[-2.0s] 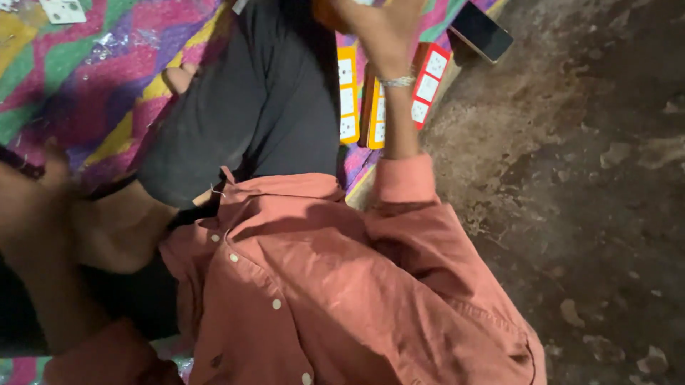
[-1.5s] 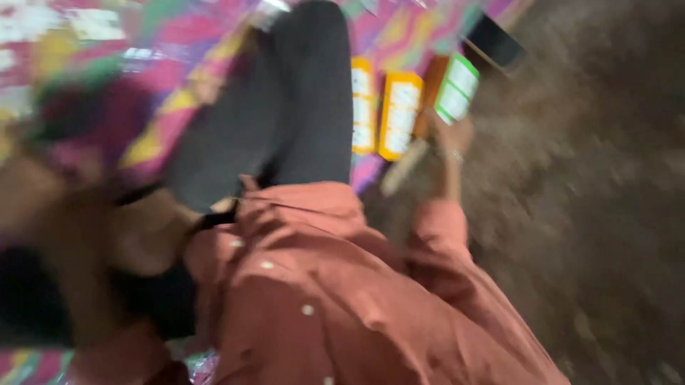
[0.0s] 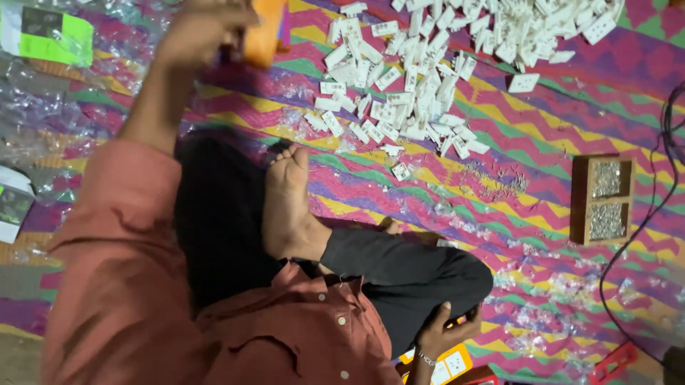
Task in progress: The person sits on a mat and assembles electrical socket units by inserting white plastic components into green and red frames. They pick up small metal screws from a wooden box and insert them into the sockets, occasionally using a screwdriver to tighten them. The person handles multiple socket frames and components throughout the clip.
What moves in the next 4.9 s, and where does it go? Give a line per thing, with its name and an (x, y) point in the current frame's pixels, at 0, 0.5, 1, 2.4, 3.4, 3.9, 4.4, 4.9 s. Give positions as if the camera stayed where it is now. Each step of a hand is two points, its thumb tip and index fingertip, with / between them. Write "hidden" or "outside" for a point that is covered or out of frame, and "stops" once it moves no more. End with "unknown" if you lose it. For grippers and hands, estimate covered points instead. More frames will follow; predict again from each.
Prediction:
red three-slot faceplate: (280, 27) (362, 204) (356, 205) (365, 202) (370, 209) (370, 223) (376, 213) (391, 203)
open wooden base box with orange sides: (262, 30) (373, 188) (368, 189) (389, 195) stops
left hand: (264, 61)/(259, 8) (358, 203)/(389, 201) (349, 206)/(379, 201) (332, 213)/(345, 170) (340, 222)/(350, 183) (345, 229)/(349, 193) (347, 227)/(354, 185) (352, 213)/(365, 174)
right hand: (446, 303)/(477, 304) (435, 311)/(470, 317) (456, 292)/(501, 303) unknown

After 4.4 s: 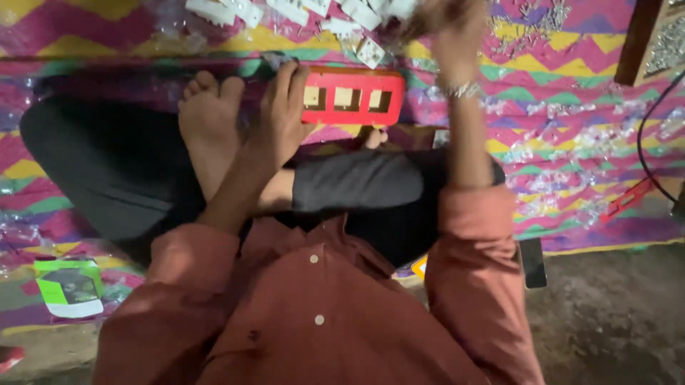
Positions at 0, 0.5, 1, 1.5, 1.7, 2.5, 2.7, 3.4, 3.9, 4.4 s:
red three-slot faceplate: (347, 98) (364, 78) (352, 78) (353, 79) (355, 89) (302, 83) (304, 83) (341, 100) (342, 112) (343, 121)
white socket insert: hidden (327, 80) (329, 74) (329, 79) (325, 90) (265, 92) (269, 92) (317, 96) (325, 105) (327, 118)
left hand: (316, 125)/(307, 67) (319, 104)/(317, 45) (324, 100)/(321, 48) (326, 107)/(313, 39) (324, 105)/(304, 50) (271, 89)/(257, 72) (273, 90)/(257, 77) (321, 98)/(319, 78) (329, 107)/(327, 89) (330, 121)/(332, 100)

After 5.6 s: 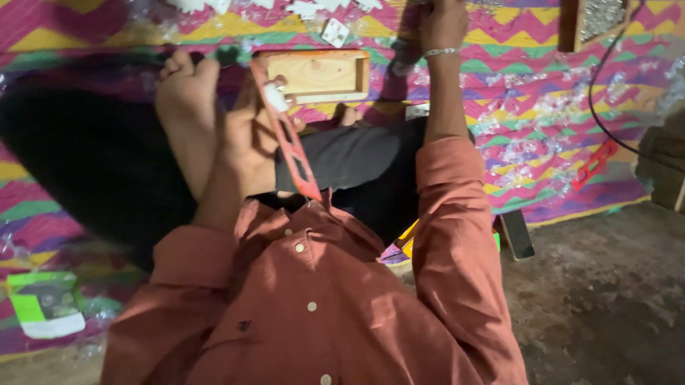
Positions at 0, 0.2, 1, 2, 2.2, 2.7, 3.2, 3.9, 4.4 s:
red three-slot faceplate: (286, 128) (288, 128) (294, 134) (303, 135) stops
white socket insert: (275, 97) (283, 96) (291, 97) (298, 98) (300, 100) (300, 100) (300, 98) (298, 100) (293, 88)
left hand: (259, 98)/(263, 63) (270, 96)/(274, 62) (277, 93)/(282, 64) (283, 90)/(289, 63) (285, 93)/(290, 61) (288, 95)/(290, 63) (289, 95)/(291, 63) (292, 98)/(291, 64) (288, 87)/(283, 40)

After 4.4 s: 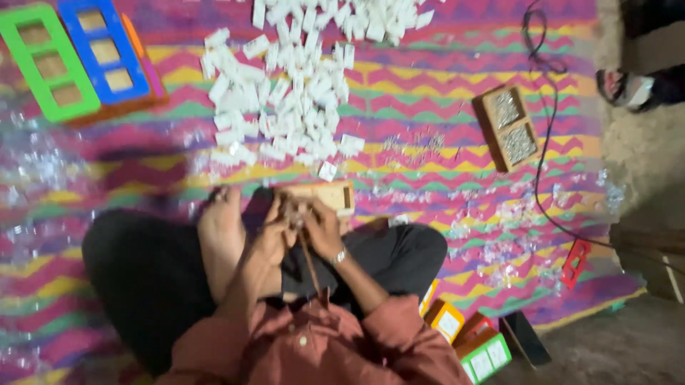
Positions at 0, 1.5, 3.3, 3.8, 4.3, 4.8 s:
red three-slot faceplate: (307, 255) (299, 233) (299, 192) (281, 188) (285, 189) (293, 194)
left hand: (294, 217)/(290, 185) (290, 200)/(292, 183) (303, 226)/(304, 207) (294, 223)/(292, 206) (298, 218)/(294, 202) (304, 219)/(299, 204)
right hand: (302, 207)/(297, 200) (293, 197)/(289, 190) (322, 198)/(321, 192) unknown

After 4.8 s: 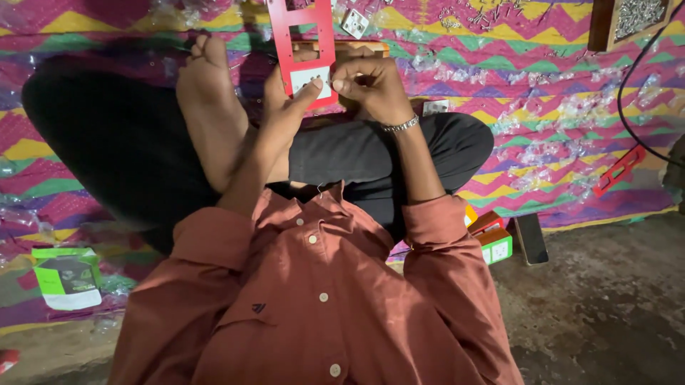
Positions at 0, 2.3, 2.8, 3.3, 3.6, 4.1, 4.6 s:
red three-slot faceplate: (304, 45) (286, 46) (279, 7) (282, 7) (280, 8) (282, 12) (288, 43)
white socket insert: (310, 82) (296, 77) (290, 64) (292, 62) (288, 62) (290, 66) (292, 69)
left hand: (317, 83)/(312, 60) (292, 83)/(293, 44) (289, 63)/(294, 26) (295, 60)/(299, 19) (291, 59)/(296, 19) (290, 68)/(295, 27) (265, 63)/(260, 16)
right hand: (335, 82)/(336, 82) (313, 80)/(308, 73) (305, 68)/(300, 62) (306, 76)/(310, 72) (307, 71)/(302, 60) (303, 70)/(301, 62) (300, 66)/(300, 63)

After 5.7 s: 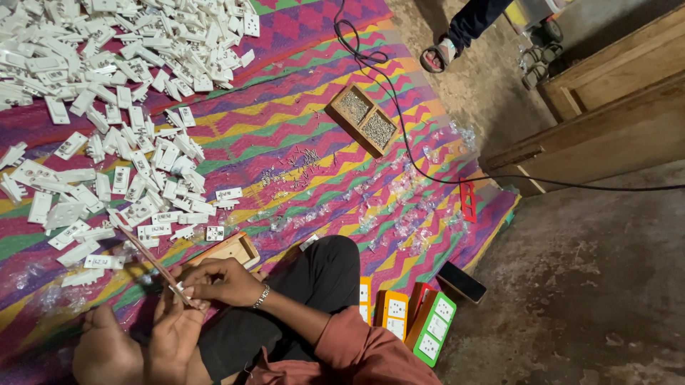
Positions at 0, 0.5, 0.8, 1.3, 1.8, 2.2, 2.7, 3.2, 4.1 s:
red three-slot faceplate: (155, 265) (156, 261) (167, 269) (165, 264) (181, 279) (153, 261) (162, 262) (172, 274) (199, 256)
left hand: (153, 306)/(128, 280) (156, 303)/(133, 276) (161, 302)/(140, 275) (175, 300)/(160, 271) (187, 300)/(178, 269) (189, 301)/(182, 270) (189, 300)/(182, 269) (185, 299)/(180, 264) (212, 293)/(158, 276)
right hand: (193, 292)/(185, 284) (196, 292)/(191, 286) (199, 289)/(197, 287) (196, 274)/(191, 276) (192, 279)/(186, 278) (189, 286)/(183, 279) (188, 284)/(183, 277) (195, 286)/(188, 276) (232, 227)/(231, 217)

